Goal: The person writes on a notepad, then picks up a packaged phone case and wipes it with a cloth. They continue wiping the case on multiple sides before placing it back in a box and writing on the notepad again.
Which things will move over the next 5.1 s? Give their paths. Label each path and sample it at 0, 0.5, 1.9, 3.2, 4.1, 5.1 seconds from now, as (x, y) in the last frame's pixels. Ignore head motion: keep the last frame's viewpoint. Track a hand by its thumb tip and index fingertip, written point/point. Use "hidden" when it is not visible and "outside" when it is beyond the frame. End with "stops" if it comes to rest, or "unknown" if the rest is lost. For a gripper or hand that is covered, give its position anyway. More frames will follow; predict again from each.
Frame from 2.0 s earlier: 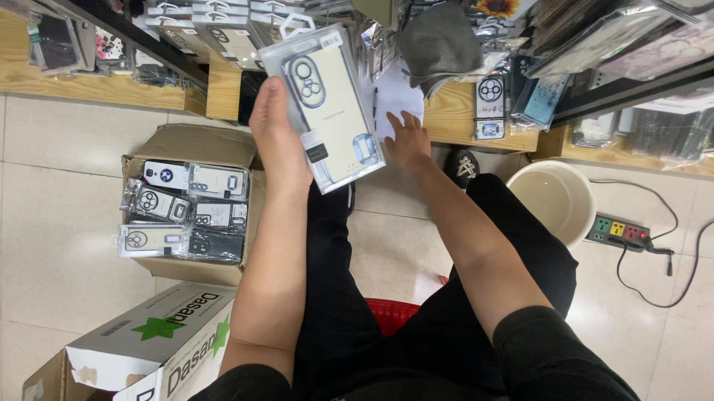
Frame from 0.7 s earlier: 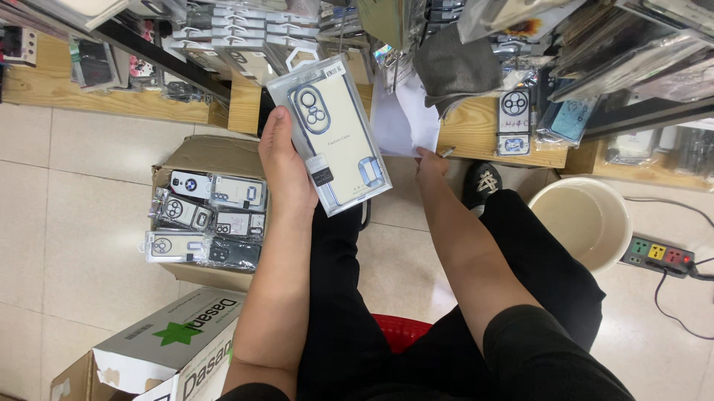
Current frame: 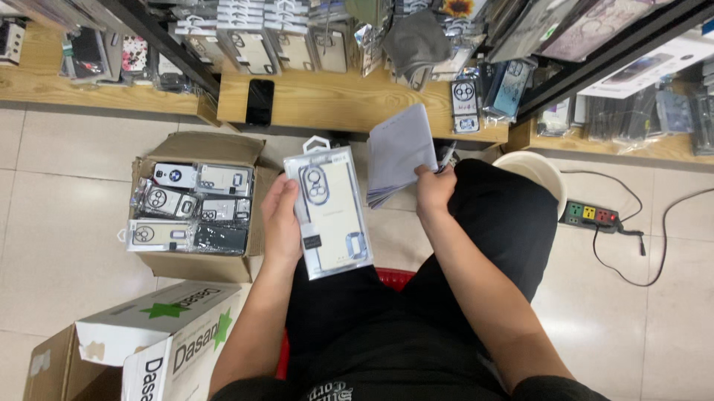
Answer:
packaged clear phone case with blue trim: (329, 212) (319, 300) (311, 302) stops
white lined notepad: (402, 154) (445, 196) (436, 272) (441, 314) (447, 341) (454, 353)
black and clear pen: (445, 159) (565, 242) (508, 284) (518, 334) (528, 302) (515, 386)
left hand: (298, 186)/(303, 179) (294, 287)/(265, 258) (399, 287)/(388, 241) (410, 325)/(396, 267) (417, 350)/(410, 293) (417, 356)/(414, 307)
right hand: (416, 171)/(427, 167) (503, 254)/(528, 247) (471, 282)/(483, 283) (531, 344)/(481, 298) (483, 265)/(496, 247) (462, 330)/(463, 330)

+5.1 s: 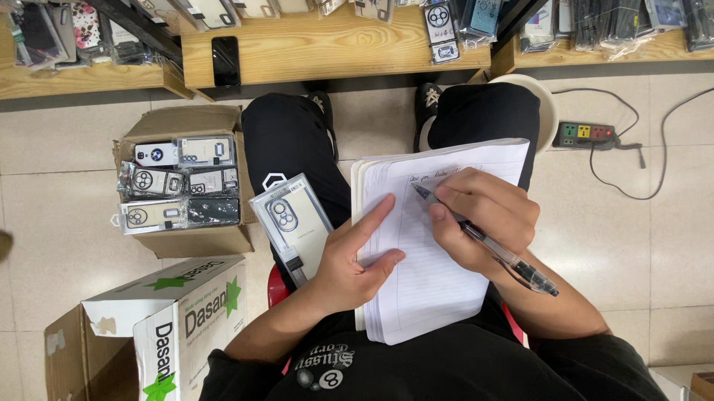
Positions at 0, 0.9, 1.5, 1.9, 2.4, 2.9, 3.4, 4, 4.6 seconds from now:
black and clear pen: (486, 241) (482, 241) (486, 239) (496, 236) (492, 234) (492, 232) (491, 232) (507, 228) (498, 228)
right hand: (432, 205)/(434, 207) (430, 207)/(431, 211) (431, 200)/(434, 207) (442, 199)/(443, 206) (434, 199)/(436, 208) (438, 195)/(439, 202) (439, 196)/(438, 202) (450, 191)/(455, 194) (447, 193)/(449, 200)

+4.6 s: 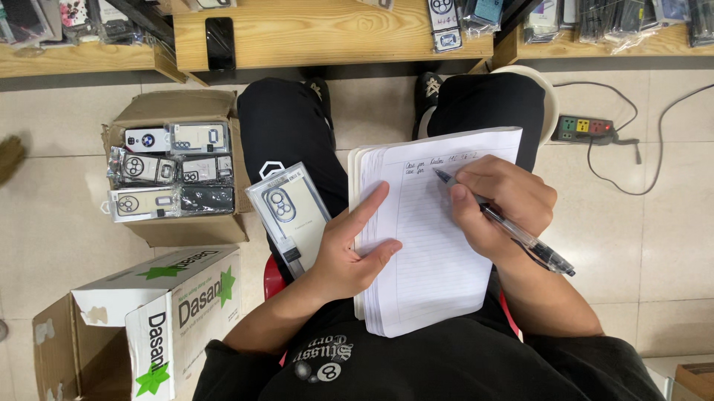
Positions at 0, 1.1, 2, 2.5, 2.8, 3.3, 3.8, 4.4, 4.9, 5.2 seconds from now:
black and clear pen: (504, 222) (505, 221) (507, 218) (513, 216) (522, 215) (517, 216) stops
right hand: (452, 184)/(454, 191) (454, 179)/(454, 189) (457, 179)/(459, 195) (463, 175)/(463, 191) (472, 177)/(473, 191) (466, 177)/(468, 191) stops

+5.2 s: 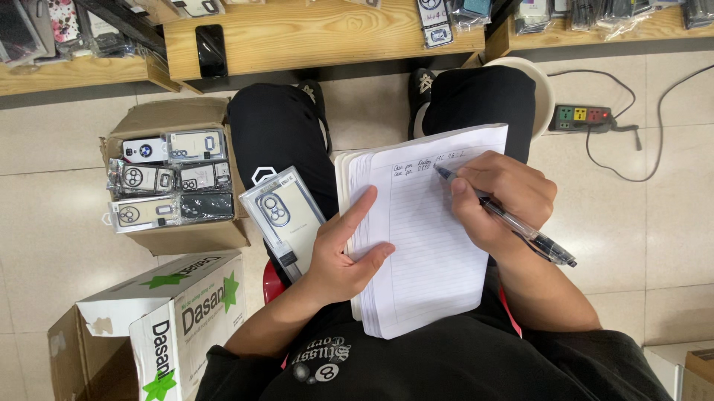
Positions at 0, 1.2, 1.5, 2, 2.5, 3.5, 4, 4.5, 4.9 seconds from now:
black and clear pen: (504, 216) (512, 216) (512, 216) (520, 214) (523, 216) (530, 217) (519, 215) stops
left hand: (389, 251)/(368, 196) (388, 251)/(367, 197) (387, 251)/(366, 197) (388, 251)/(367, 197) (388, 251)/(365, 197) (387, 249)/(366, 194) (378, 244)/(355, 190) stops
right hand: (452, 178)/(455, 191) (464, 175)/(464, 190) (458, 175)/(462, 195) (468, 175)/(472, 195) (470, 174)/(473, 190) (476, 175)/(482, 192) (467, 174)/(471, 187) stops

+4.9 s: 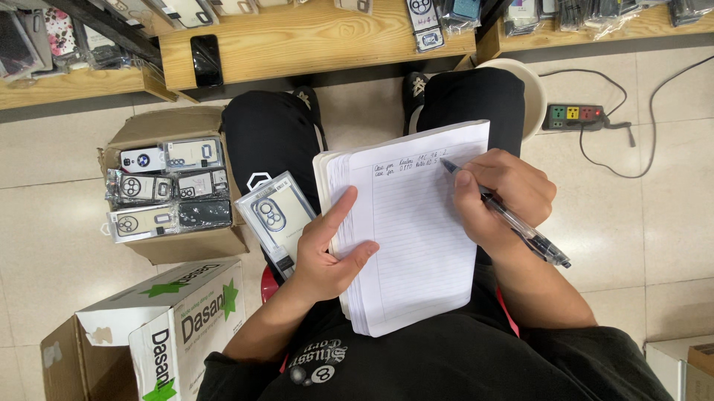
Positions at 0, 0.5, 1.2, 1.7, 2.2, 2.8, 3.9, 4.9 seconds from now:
packaged clear phone case with blue trim: (279, 225) (279, 225) (279, 225) (279, 225) (279, 225) (279, 225) (279, 225) (292, 190)
white lined notepad: (404, 226) (404, 228) (403, 229) (403, 229) (403, 229) (402, 229) (331, 103) (379, 38)
black and clear pen: (505, 213) (505, 216) (511, 216) (521, 215) (519, 216) (521, 213) (434, 150) (398, 51)
left hand: (373, 249)/(348, 196) (373, 251)/(349, 199) (372, 251)/(349, 200) (374, 250)/(349, 196) (374, 253)/(349, 200) (374, 251)/(349, 198) (313, 123)/(258, 68) (270, 209)/(211, 198)
right hand: (458, 170)/(464, 188) (457, 172)/(463, 193) (462, 173)/(471, 199) (472, 170)/(480, 195) (470, 172)/(476, 196) (472, 167)/(478, 190) (387, 150)/(390, 134) (402, 49)/(414, 38)

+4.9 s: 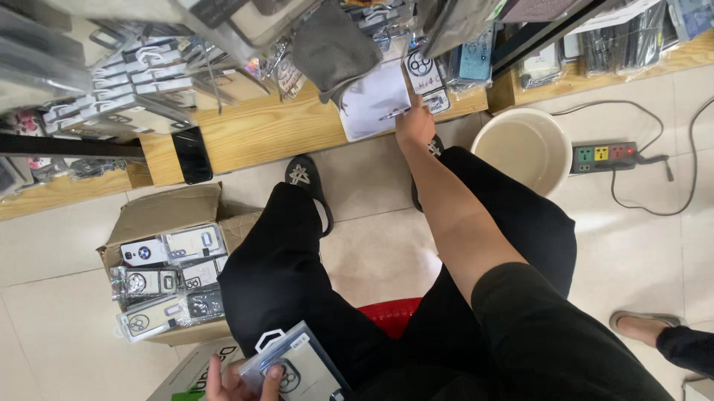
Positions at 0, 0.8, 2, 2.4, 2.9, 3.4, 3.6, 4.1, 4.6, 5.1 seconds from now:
packaged clear phone case with blue trim: (299, 373) (290, 347) outside (275, 390) (277, 386) outside outside (151, 399) (135, 334) (96, 303)
black and clear pen: (399, 111) (373, 116) (363, 119) (357, 120) (360, 107) (344, 117) stops
left hand: (277, 368)/(213, 363) (248, 354)/(210, 338) (266, 377)/(271, 366) (252, 370)/(262, 352) (254, 382)/(267, 366) (292, 376)/(289, 356) outside/(302, 392) (211, 351)/(201, 343) (185, 311)/(176, 315) (173, 277)/(149, 273)
right hand: (404, 119)/(416, 103) (373, 129)/(368, 123) (361, 138)/(363, 121) (353, 116)/(369, 117) (360, 122)/(355, 111) (352, 141)/(360, 115) (347, 151)/(354, 133) (397, 202)/(393, 187) (430, 202)/(426, 189) (431, 205)/(429, 193)

